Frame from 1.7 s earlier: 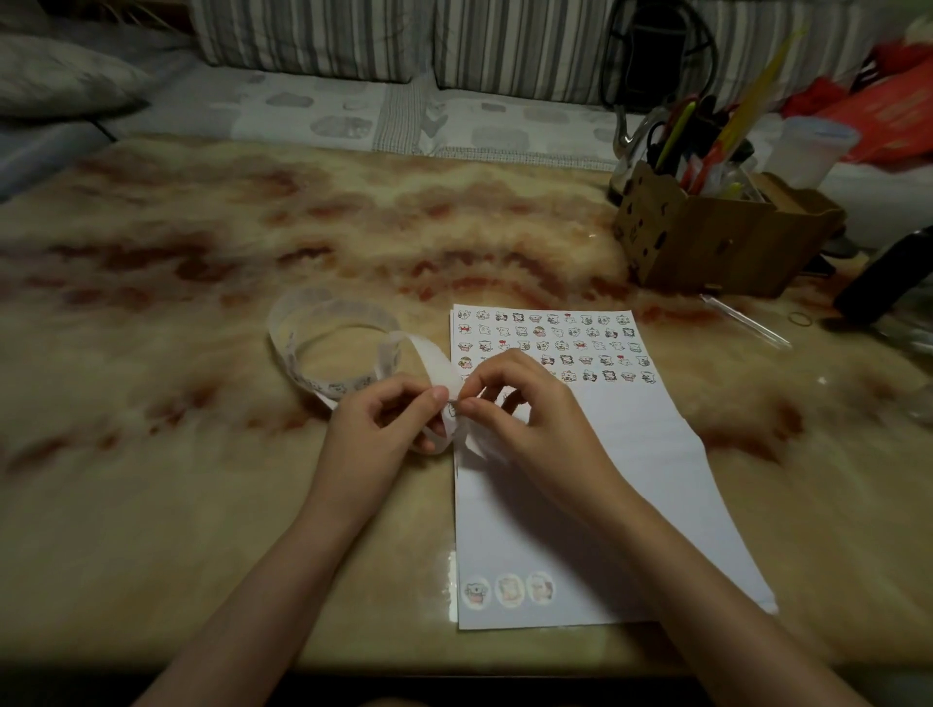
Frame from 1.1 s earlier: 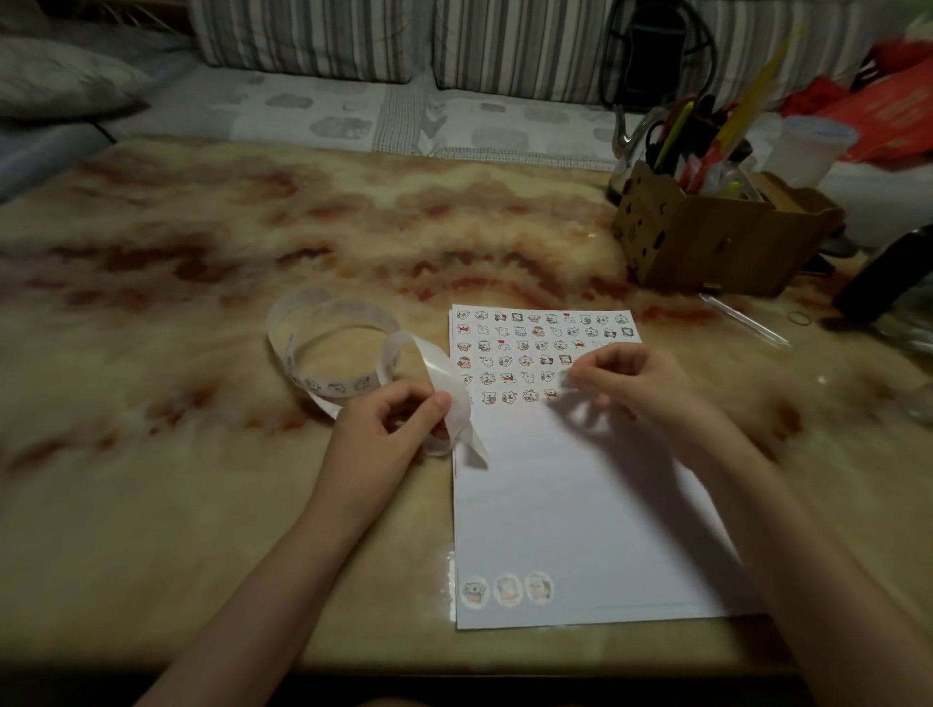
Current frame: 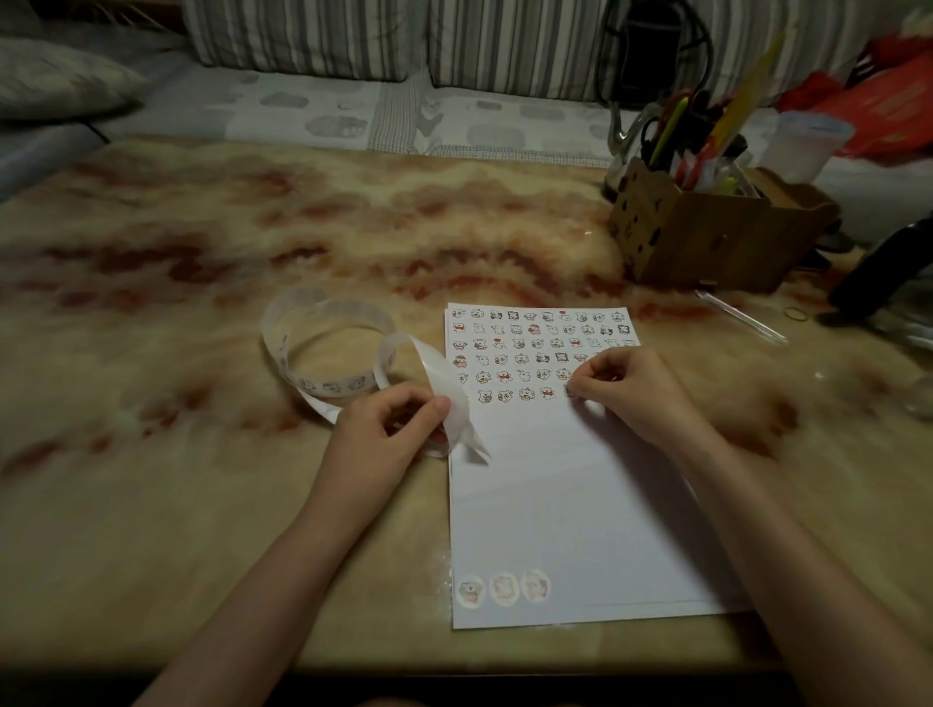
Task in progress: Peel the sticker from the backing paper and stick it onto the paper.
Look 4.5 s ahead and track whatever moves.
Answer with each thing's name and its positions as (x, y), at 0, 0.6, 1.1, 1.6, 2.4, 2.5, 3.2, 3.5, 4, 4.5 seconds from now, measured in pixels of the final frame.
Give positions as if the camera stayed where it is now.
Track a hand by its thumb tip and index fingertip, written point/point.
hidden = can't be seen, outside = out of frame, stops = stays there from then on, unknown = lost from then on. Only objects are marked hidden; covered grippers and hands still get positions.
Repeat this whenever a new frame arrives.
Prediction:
small round cartoon sticker: hidden hidden hidden (442, 406) (448, 405) (448, 407) (584, 375) (592, 388) stops
left hand: (444, 401)/(447, 423) (444, 402)/(447, 424) (427, 385)/(438, 397) (416, 368)/(430, 385) (438, 391)/(446, 404) (438, 391)/(446, 404) (439, 395)/(447, 413) (445, 399)/(451, 420) stops
right hand: (568, 386)/(571, 389) (567, 378)/(582, 375) (541, 361)/(542, 365) (447, 399)/(448, 391) (452, 399)/(455, 397) (456, 399)/(456, 403) (582, 367)/(583, 369) (596, 379)/(593, 384) (591, 382)/(592, 385) (588, 384)/(591, 388)

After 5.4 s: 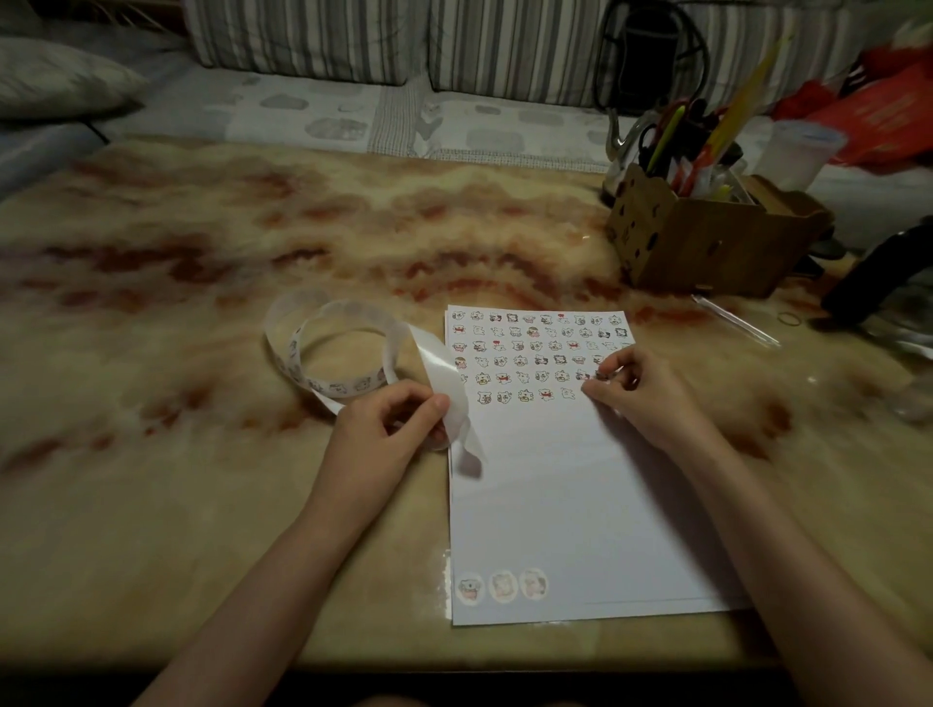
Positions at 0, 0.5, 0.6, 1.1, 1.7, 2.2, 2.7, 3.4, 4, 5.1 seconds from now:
small round cartoon sticker: hidden (447, 411) (444, 408) (447, 404) (449, 403) (447, 414) (608, 377) (612, 390) stops
left hand: (444, 399)/(449, 416) (419, 375)/(430, 387) (414, 373)/(424, 385) (434, 387)/(442, 402) (437, 386)/(445, 409) (434, 386)/(441, 404) (437, 391)/(445, 413) stops
right hand: (581, 382)/(599, 375) (455, 407)/(455, 395) (444, 411)/(447, 395) (449, 400)/(450, 386) (455, 399)/(452, 392) (458, 408)/(458, 410) (609, 374)/(614, 375) (615, 381)/(614, 385) (609, 383)/(610, 388) (597, 385)/(614, 381)

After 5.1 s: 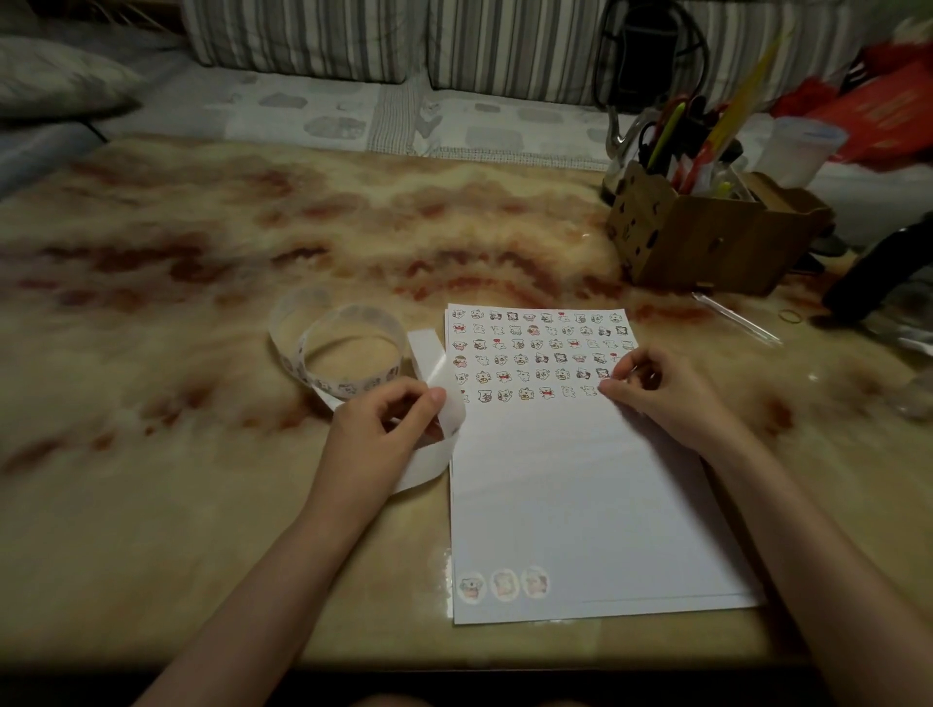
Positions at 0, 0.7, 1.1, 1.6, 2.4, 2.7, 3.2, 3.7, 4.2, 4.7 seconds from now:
small round cartoon sticker: hidden (440, 411) (438, 405) (445, 403) (469, 395) (600, 374) (630, 389) stops
left hand: (437, 391)/(445, 410) (416, 366)/(425, 382) (416, 363)/(430, 392) (437, 383)/(449, 393) (429, 383)/(439, 400) (445, 396)/(448, 419) (450, 400)/(448, 429) stops
right hand: (598, 383)/(614, 380) (449, 398)/(455, 378) (444, 397)/(453, 387) (448, 396)/(448, 386) (477, 393)/(481, 394) (594, 369)/(601, 368) (637, 380)/(634, 381) (631, 385)/(628, 388) (626, 381)/(626, 386) (617, 383)/(630, 384)

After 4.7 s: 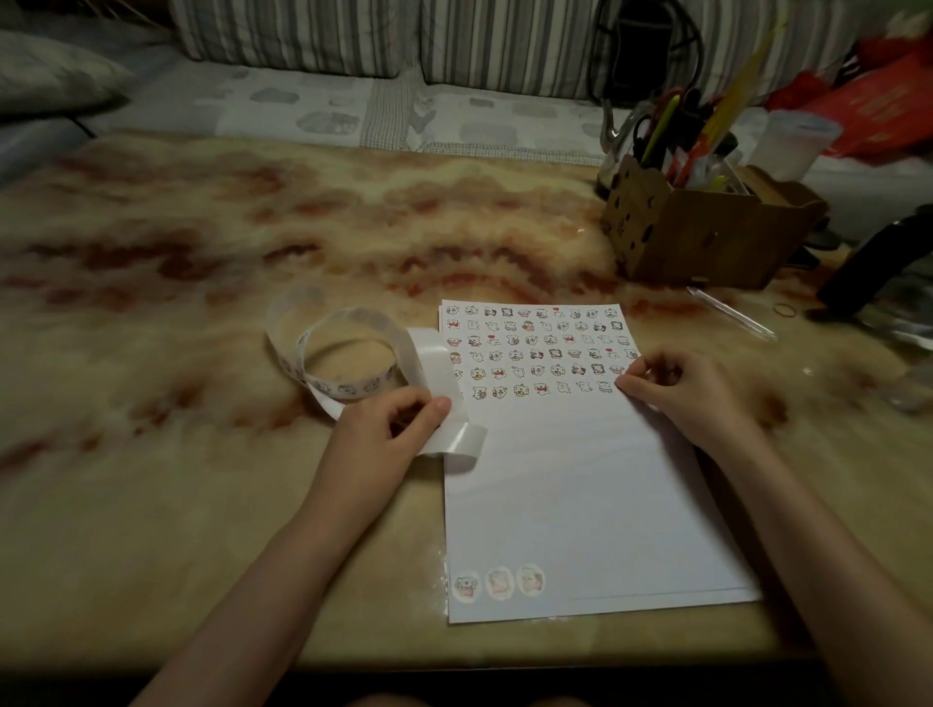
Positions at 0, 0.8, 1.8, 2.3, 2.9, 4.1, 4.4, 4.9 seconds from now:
small round cartoon sticker: hidden hidden (433, 387) (440, 397) (449, 405) (646, 382) stops
left hand: (445, 401)/(438, 429) (426, 381)/(434, 400) (425, 376)/(434, 390) (429, 377)/(442, 397) (426, 383)/(437, 404) (447, 403)/(454, 420) stops
right hand: (613, 378)/(626, 379) (587, 350)/(589, 355) (443, 382)/(437, 376) (444, 390)/(447, 385) (458, 403)/(462, 402) (645, 378)/(649, 383) (643, 378)/(645, 382) (637, 377)/(654, 367)

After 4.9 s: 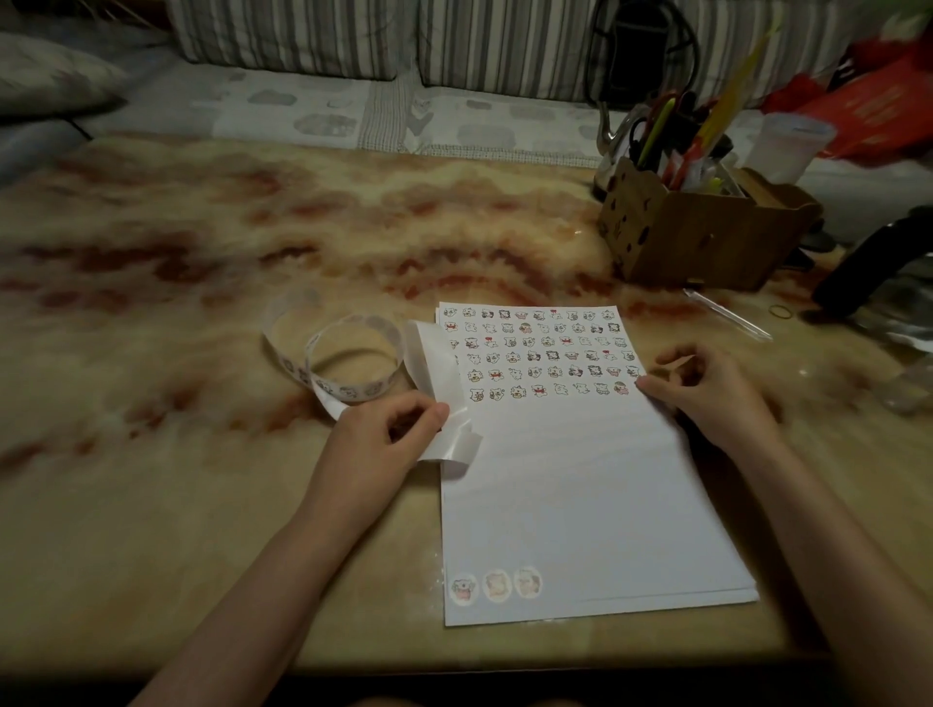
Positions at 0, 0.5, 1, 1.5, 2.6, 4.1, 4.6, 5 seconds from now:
curled white sticker backing strip: (382, 376) (381, 376) (374, 373) (368, 373) (370, 375) (363, 388) stops
small round cartoon sticker: hidden hidden hidden (423, 391) (438, 388) (454, 412) stops
left hand: (442, 406)/(448, 427) (443, 405)/(448, 427) (408, 373)/(425, 392) (399, 360)/(417, 382) (406, 383)/(417, 400) (418, 396)/(432, 417) stops
right hand: (633, 379)/(650, 369) (637, 374)/(649, 372) (485, 383)/(488, 381) (424, 390)/(441, 366) (447, 390)/(452, 390) (460, 406)/(456, 411) stops

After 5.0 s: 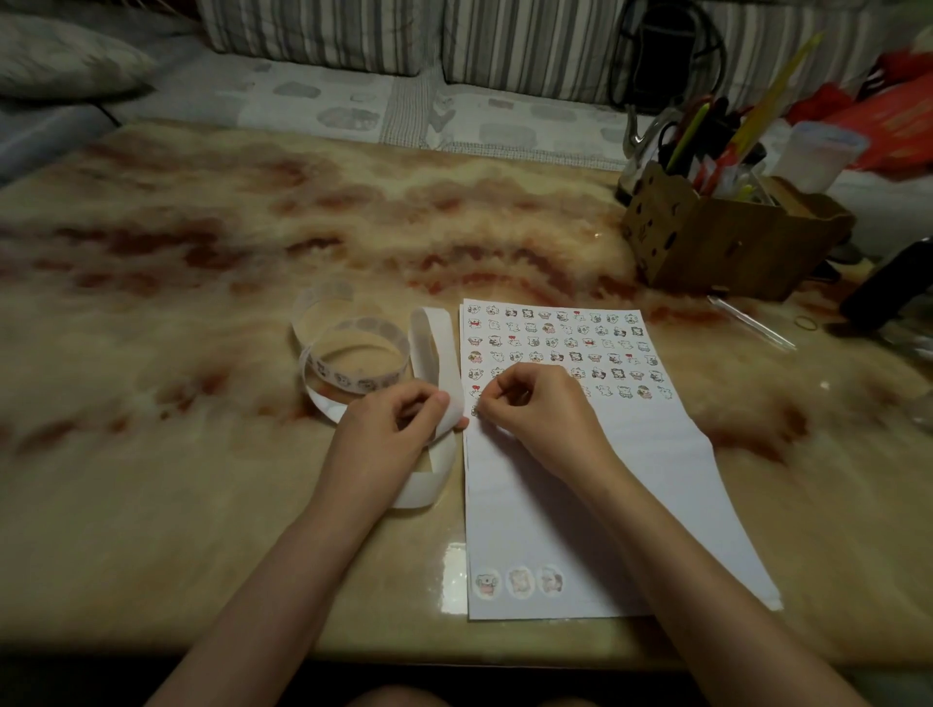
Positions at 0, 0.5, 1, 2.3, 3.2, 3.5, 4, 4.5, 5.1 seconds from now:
small round cartoon sticker: hidden hidden (433, 408) (437, 387) (437, 396) (477, 374) (504, 406) stops
left hand: (448, 394)/(457, 416) (448, 393)/(456, 414) (420, 365)/(436, 369) (430, 369)/(437, 376) (425, 371)/(435, 389) (427, 374)/(433, 391) (435, 382)/(439, 402) (439, 385)/(440, 407) (439, 385)/(443, 410)
right hand: (483, 402)/(483, 409) (478, 397)/(496, 391) (470, 377)/(473, 377) (445, 383)/(445, 380) (445, 390)/(450, 390) (480, 373)/(485, 374) (514, 401)/(508, 408) (508, 402)/(504, 411) (502, 404)/(505, 409)

